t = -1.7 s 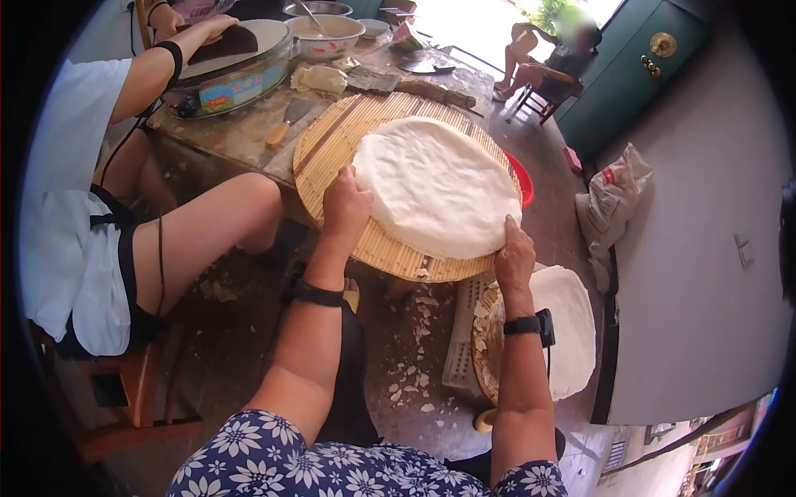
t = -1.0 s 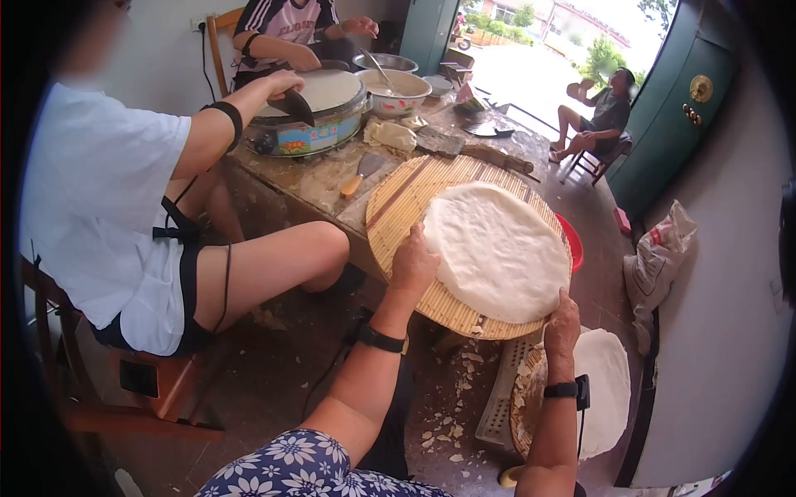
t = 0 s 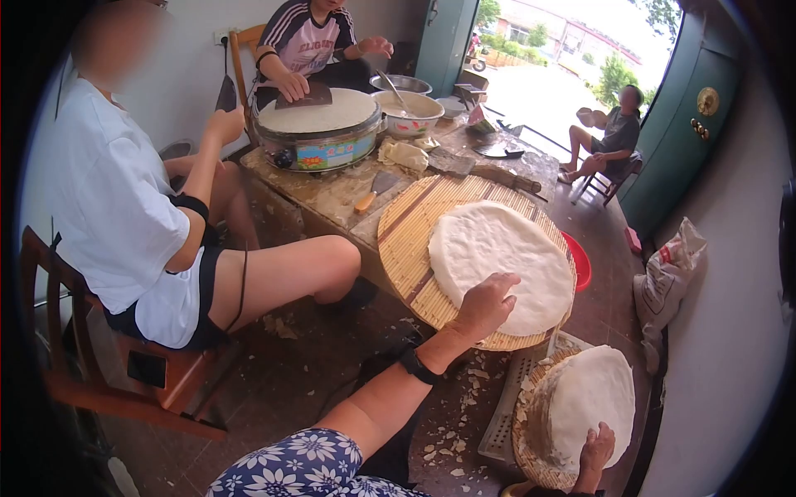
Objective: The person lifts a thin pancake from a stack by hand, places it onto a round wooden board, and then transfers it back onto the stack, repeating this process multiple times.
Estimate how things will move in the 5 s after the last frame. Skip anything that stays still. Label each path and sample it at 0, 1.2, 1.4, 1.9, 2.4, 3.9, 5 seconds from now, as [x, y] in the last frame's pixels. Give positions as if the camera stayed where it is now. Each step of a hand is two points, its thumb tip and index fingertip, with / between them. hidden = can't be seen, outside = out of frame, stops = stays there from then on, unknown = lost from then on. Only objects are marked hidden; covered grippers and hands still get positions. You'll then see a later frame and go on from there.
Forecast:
thin round white pancake: [593, 403] [593, 403] [593, 403] [593, 403] [612, 407] [613, 408] [657, 380]
left hand: [513, 299]/[515, 280] [562, 376]/[571, 366] [562, 386]/[571, 376] [552, 406]/[558, 394] [554, 400]/[558, 388] [575, 390]/[575, 379] [577, 384]/[576, 371]
right hand: [592, 434]/[603, 426] [581, 441]/[593, 438] [569, 446]/[587, 435] [558, 451]/[581, 434] [584, 452]/[599, 441] [571, 455]/[598, 436] [686, 394]/[690, 392]

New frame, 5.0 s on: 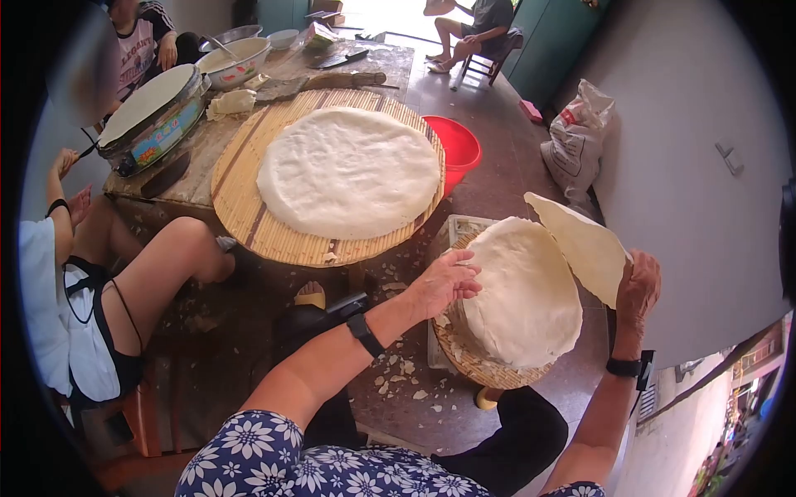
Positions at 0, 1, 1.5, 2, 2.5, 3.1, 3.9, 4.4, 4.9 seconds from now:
thin round white pancake: [581, 246] [530, 235] [471, 79] [334, 161] [340, 167] [349, 170] stops
left hand: [474, 273]/[472, 257] [416, 238]/[420, 230] [339, 196]/[348, 188] [247, 186]/[273, 176] [270, 195]/[272, 176] [276, 195]/[271, 178] [283, 201]/[264, 180] [286, 201]/[273, 180] [283, 201]/[262, 181]
right hand: [631, 257]/[636, 253] [630, 186]/[629, 192] outside [348, 199]/[343, 183] [350, 216]/[345, 195] [424, 282]/[420, 253] [509, 314]/[515, 296] stops

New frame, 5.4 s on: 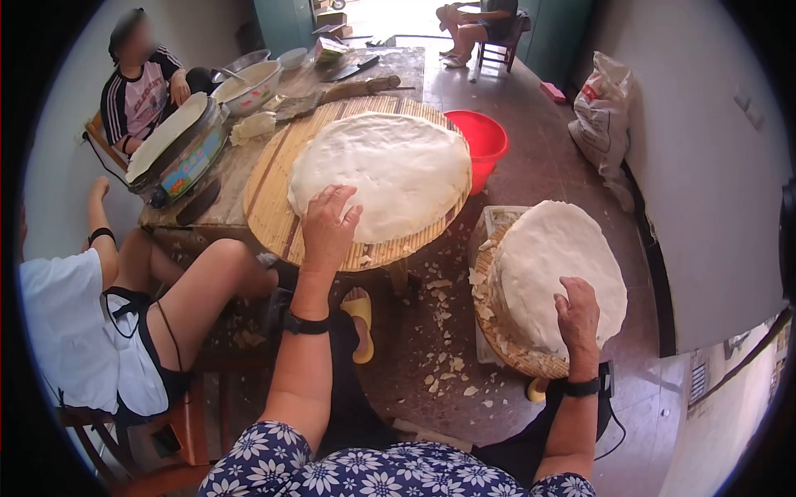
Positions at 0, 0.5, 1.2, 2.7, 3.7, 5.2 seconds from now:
thin round white pancake: [168, 134] [168, 134] [168, 134] [168, 134] [168, 134] [378, 177]
left hand: [353, 209]/[346, 189] [376, 220]/[369, 199] [292, 199]/[280, 191] [315, 198]/[291, 181] [453, 255]/[458, 237] [279, 195]/[270, 193]
right hand: [559, 299]/[565, 281] [573, 308]/[580, 290] [498, 197]/[495, 185] [609, 266]/[615, 246] [605, 309]/[613, 298] [443, 208]/[447, 197]

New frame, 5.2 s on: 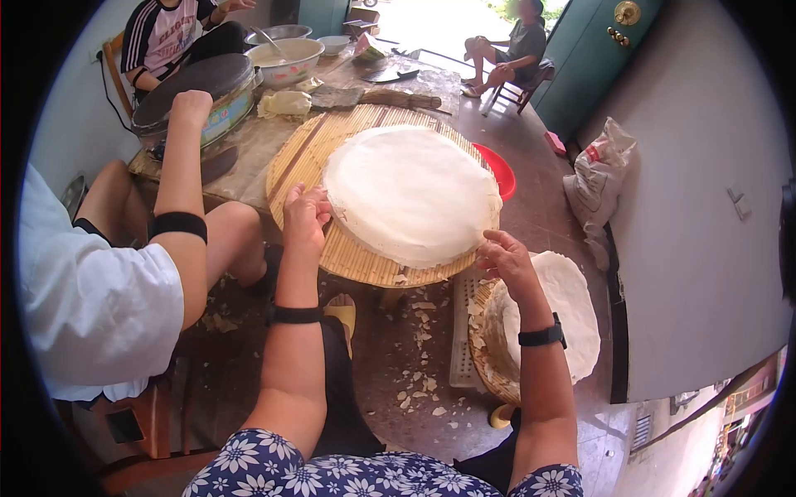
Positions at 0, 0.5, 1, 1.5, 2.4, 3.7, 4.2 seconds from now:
left hand: [322, 190]/[305, 182] [338, 200]/[313, 185] [330, 195]/[307, 182] [332, 197]/[312, 183] [328, 193]/[310, 179] [444, 241]/[444, 225] [509, 315]/[509, 300]
right hand: [485, 246]/[483, 235] [495, 250]/[492, 241] [497, 230]/[503, 215] [496, 212]/[509, 202] [488, 217]/[501, 205] [596, 364]/[598, 360] [595, 366]/[591, 365]

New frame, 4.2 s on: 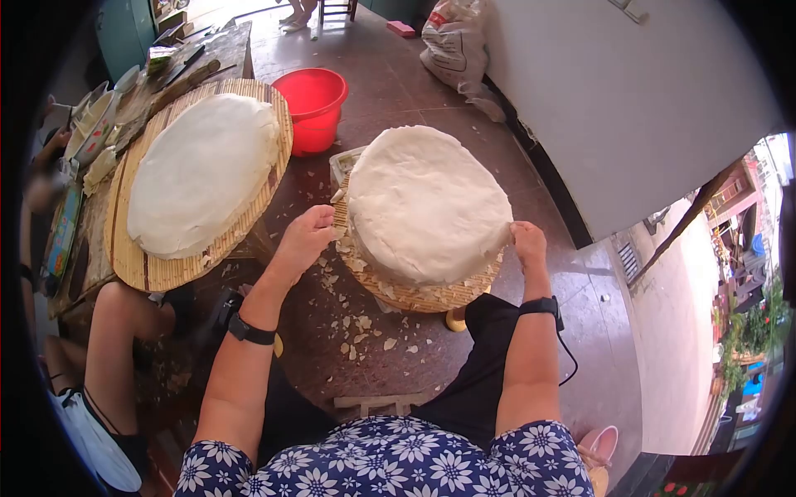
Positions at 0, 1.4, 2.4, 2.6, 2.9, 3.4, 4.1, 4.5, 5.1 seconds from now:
thin round white pancake: [429, 204] [427, 203] [431, 205] [435, 207] [434, 204] [376, 152] [190, 139] [169, 151] [212, 134]
left hand: [335, 230]/[335, 211] [351, 218]/[350, 206] [372, 214]/[374, 197] [375, 218]/[375, 196] [375, 219]/[371, 190] [287, 179]/[288, 140] [120, 211]/[117, 176] [110, 224]/[109, 191] [132, 198]/[133, 165]
right hand: [514, 229]/[511, 228] [512, 225]/[511, 228] [515, 226]/[511, 231] [524, 219]/[519, 219] [518, 216]/[516, 214] [501, 163]/[498, 155] [310, 60]/[309, 54] [278, 72]/[277, 65] [344, 70]/[344, 64]

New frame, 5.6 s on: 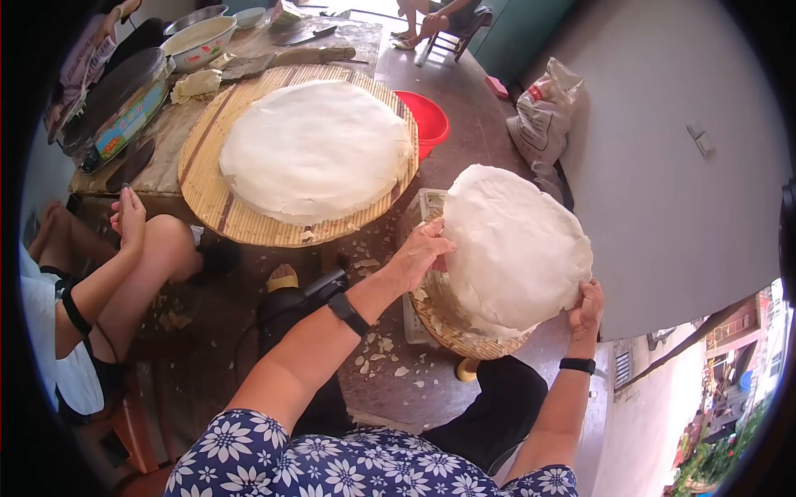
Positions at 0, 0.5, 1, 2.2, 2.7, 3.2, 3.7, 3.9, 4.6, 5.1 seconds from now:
thin round white pancake: [516, 247] [503, 263] stops
left hand: [454, 245]/[460, 228] [450, 261]/[451, 251] [465, 256]/[467, 238] [447, 267]/[435, 235] [451, 274]/[445, 241] [449, 265]/[444, 234] [445, 259]/[441, 232] [450, 260]/[446, 236] stops
right hand: [582, 281]/[583, 273] [560, 293]/[560, 287] [557, 292]/[557, 287] [556, 294]/[564, 290] [553, 296]/[556, 289] [553, 297]/[558, 291] [521, 286]/[529, 273] stops

